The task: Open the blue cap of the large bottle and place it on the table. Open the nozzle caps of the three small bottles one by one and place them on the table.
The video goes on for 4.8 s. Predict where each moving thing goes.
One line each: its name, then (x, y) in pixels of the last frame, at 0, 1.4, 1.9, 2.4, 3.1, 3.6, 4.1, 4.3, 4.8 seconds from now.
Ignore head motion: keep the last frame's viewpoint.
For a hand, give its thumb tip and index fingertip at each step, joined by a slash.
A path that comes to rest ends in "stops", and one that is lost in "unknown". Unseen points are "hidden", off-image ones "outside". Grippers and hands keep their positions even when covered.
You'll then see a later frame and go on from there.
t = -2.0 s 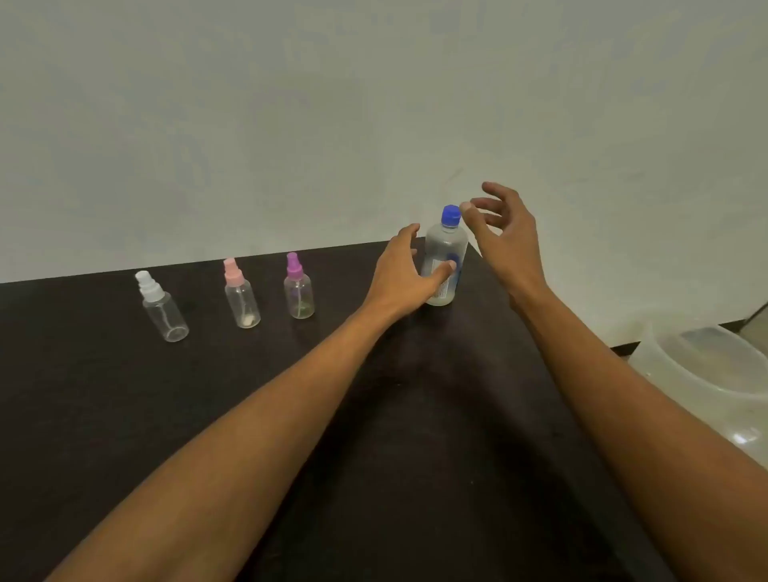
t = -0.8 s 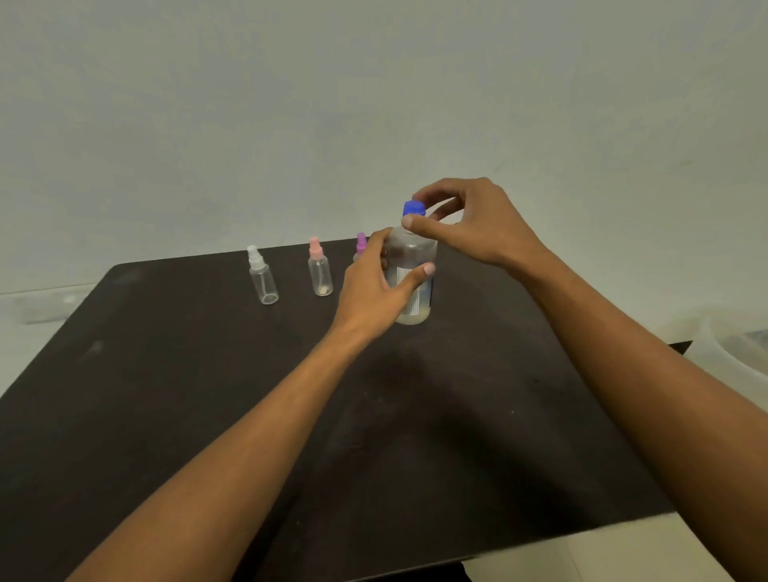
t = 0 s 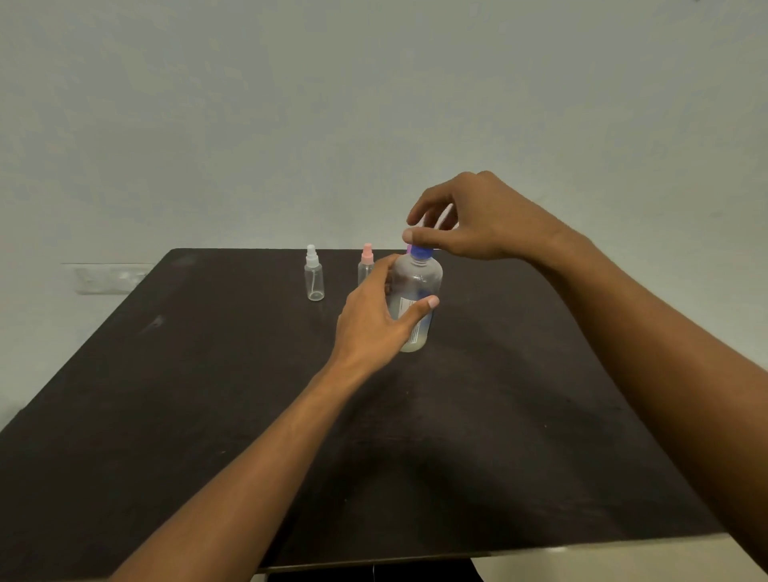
large clear labeled bottle: (414, 300) (419, 299) (428, 300) (466, 300) (520, 297) (519, 297) (510, 304) stops
blue screw cap: (421, 250) (442, 224) (521, 236) (559, 267) (565, 324) (560, 333) stops
left hand: (437, 297)/(402, 257) (439, 300)/(407, 259) (450, 303)/(417, 262) (486, 301)/(457, 267) (537, 301)/(511, 270) (536, 307)/(509, 269) (467, 303)/(439, 259) (429, 314)/(403, 269) (423, 301)/(394, 267)
right hand: (405, 234)/(410, 226) (443, 229)/(430, 218) (529, 241)/(526, 228) (562, 274)/(565, 258) (563, 326)/(570, 306) (557, 339)/(564, 315) (544, 320)/(558, 289) (521, 324)/(536, 288) (436, 280)/(445, 261)

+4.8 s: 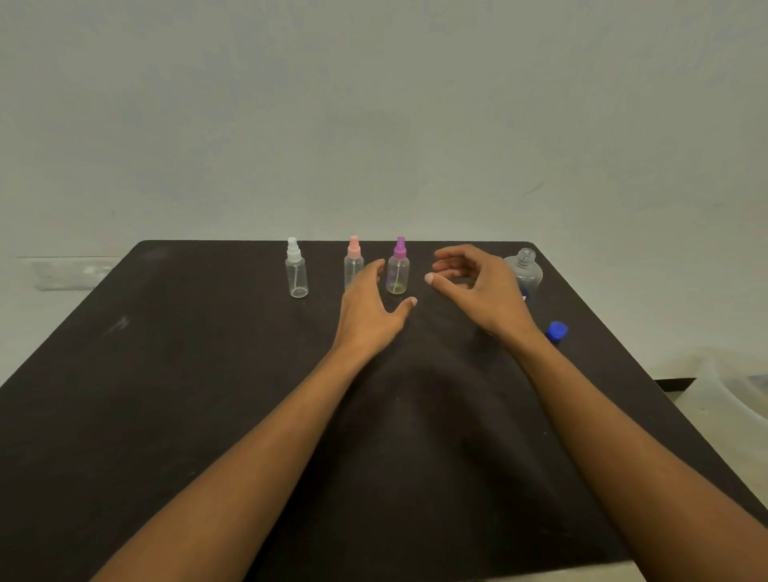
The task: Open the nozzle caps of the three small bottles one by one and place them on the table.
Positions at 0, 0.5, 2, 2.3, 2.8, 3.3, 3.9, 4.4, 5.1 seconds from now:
small purplish clear bottle: (397, 275) (400, 272) (365, 326) (365, 323) (359, 324) (358, 322) (350, 328) (346, 336) (391, 356)
purple spray nozzle: (400, 246) (401, 246) (367, 283) (372, 273) (365, 274) (363, 269) (383, 253) (439, 265) (448, 357)
left hand: (415, 300)/(384, 262) (408, 280)/(393, 261) (381, 329)/(362, 291) (380, 327)/(357, 287) (375, 326)/(351, 288) (373, 324)/(352, 287) (364, 337)/(344, 297) (362, 345)/(345, 311) (405, 369)/(390, 338)
right hand: (429, 278)/(439, 256) (393, 254)/(402, 242) (356, 306)/(342, 288) (352, 292)/(367, 288) (336, 289)/(359, 287) (339, 291)/(346, 267) (372, 272)/(365, 253) (420, 279)/(417, 256) (436, 361)/(438, 344)

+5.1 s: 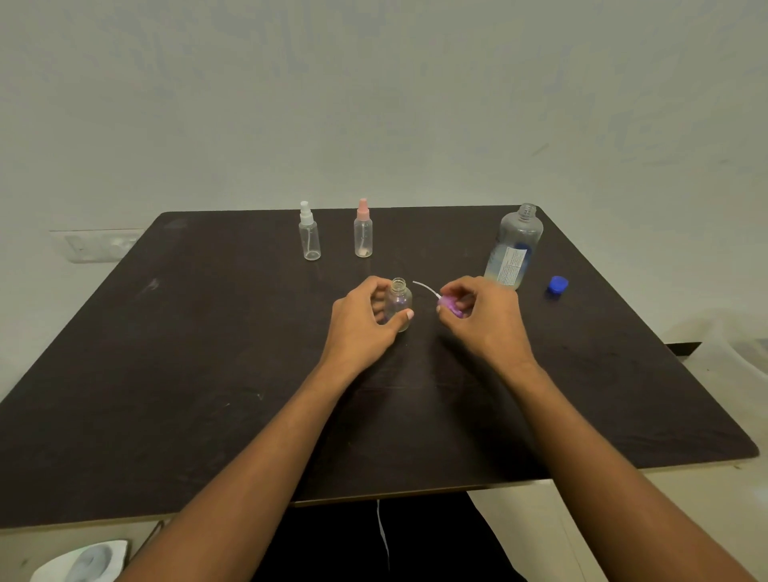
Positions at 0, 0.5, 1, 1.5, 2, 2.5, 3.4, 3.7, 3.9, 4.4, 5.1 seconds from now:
purple spray nozzle: (451, 306) (435, 328) (432, 330) (428, 330) stops
small clear bottle with pale residue: (364, 238) (364, 238) (364, 238) (364, 238) (364, 238) (364, 238) (363, 230) (359, 226) (348, 226) (320, 269) (321, 275)
pink spray nozzle: (362, 209) (362, 209) (362, 209) (362, 209) (362, 209) (362, 209) (363, 207) (362, 196) (348, 185) (319, 228) (324, 224)
left hand: (411, 315)/(397, 288) (415, 318)/(402, 291) (415, 320)/(401, 290) (417, 323)/(396, 288) (411, 322)/(383, 283) (364, 286)/(354, 253) (375, 232)/(358, 225) (369, 224)/(354, 213) (360, 217)/(342, 205) (335, 260)/(321, 242) (336, 270)/(313, 242)
right hand: (440, 309)/(443, 294) (424, 333)/(432, 321) (423, 333)/(431, 322) (423, 330)/(433, 321) (419, 330)/(432, 320) (449, 257)/(449, 247) (358, 214)/(364, 210) (356, 205)/(363, 202) (338, 196)/(349, 192) (311, 245)/(298, 234) (298, 232)/(318, 227)

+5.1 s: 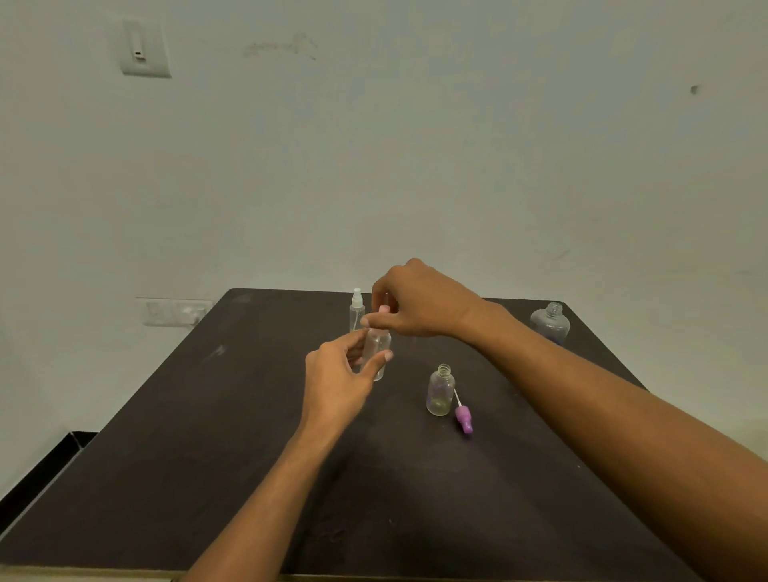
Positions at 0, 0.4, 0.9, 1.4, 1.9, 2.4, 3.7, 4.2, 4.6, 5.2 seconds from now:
small clear bottle with pale residue: (376, 354) (374, 355) (373, 355) (371, 358) (372, 370) (387, 389) stops
pink spray nozzle: (384, 312) (380, 317) (384, 311) (413, 281) (428, 341) (411, 419) (406, 419) (406, 426) stops
left hand: (390, 351)/(371, 325) (389, 351)/(373, 329) (388, 353)/(367, 329) (383, 361)/(364, 334) (385, 376)/(371, 354) (398, 396)/(386, 372) (393, 404)/(379, 372) (343, 382)/(341, 351) (345, 345)/(339, 322) (368, 320)/(352, 313)
right hand: (364, 317)/(378, 314) (374, 330)/(360, 319) (384, 319)/(368, 314) (409, 289)/(394, 280) (419, 348)/(426, 340) (401, 418)/(413, 413) (390, 418)/(409, 412) (416, 395)/(426, 370) (389, 324)/(398, 311) (357, 300)/(360, 294)

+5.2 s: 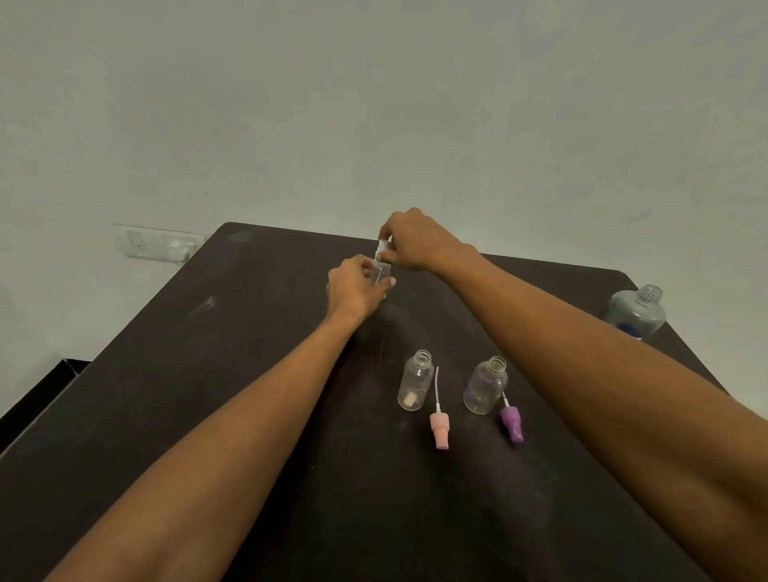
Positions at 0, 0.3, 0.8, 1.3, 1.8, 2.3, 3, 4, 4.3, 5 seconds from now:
small clear bottle: (380, 277) (376, 271) (368, 289) (376, 301) (376, 298) (374, 301) (342, 325) (343, 375) stops
white spray nozzle: (383, 248) (382, 241) (380, 232) (394, 226) (393, 222) (389, 222) (462, 186) (375, 413) (371, 421) (369, 419)
left hand: (394, 280)/(374, 269) (389, 274)/(372, 265) (389, 284)/(364, 261) (397, 294)/(370, 263) (398, 297)/(373, 262) (394, 299)/(368, 260) (361, 337)/(343, 310) (355, 391)/(342, 359) (359, 394)/(346, 363) (357, 400)/(343, 359)
right hand: (382, 254)/(386, 246) (370, 249)/(386, 244) (358, 250)/(377, 245) (355, 250)/(394, 246) (360, 247)/(387, 246) (368, 254)/(367, 240) (436, 214)/(424, 186) (370, 419)/(375, 414) (367, 426)/(374, 418) (352, 423)/(371, 410)

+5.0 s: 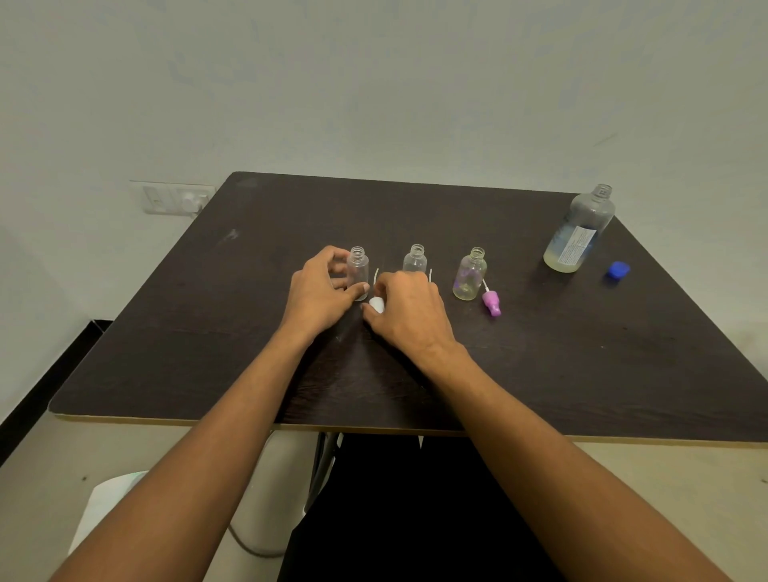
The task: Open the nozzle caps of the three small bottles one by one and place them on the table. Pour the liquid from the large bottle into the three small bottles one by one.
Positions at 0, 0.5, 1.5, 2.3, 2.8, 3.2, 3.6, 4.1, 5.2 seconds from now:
large clear labeled bottle: (578, 232) (578, 232) (578, 232) (578, 232) (583, 232) (579, 231) (588, 225) (594, 222) (562, 226)
small purplish clear bottle: (469, 275) (469, 275) (469, 275) (469, 275) (470, 270) (470, 272) (480, 264) (478, 258) (478, 255)
left hand: (367, 288)/(353, 259) (364, 281)/(344, 250) (472, 259)/(449, 203) (502, 274)/(473, 232) (490, 274)/(462, 241) (486, 276)/(464, 255) (501, 266)/(475, 245) (498, 257)/(472, 231) (506, 257)/(477, 224)
right hand: (364, 304)/(378, 295) (368, 289)/(388, 280) (627, 246)/(625, 222) (618, 242)/(636, 222) (573, 231)/(613, 204) (566, 236)/(594, 219) (575, 226)/(601, 210) (579, 225)/(601, 202) (549, 262)/(558, 188)

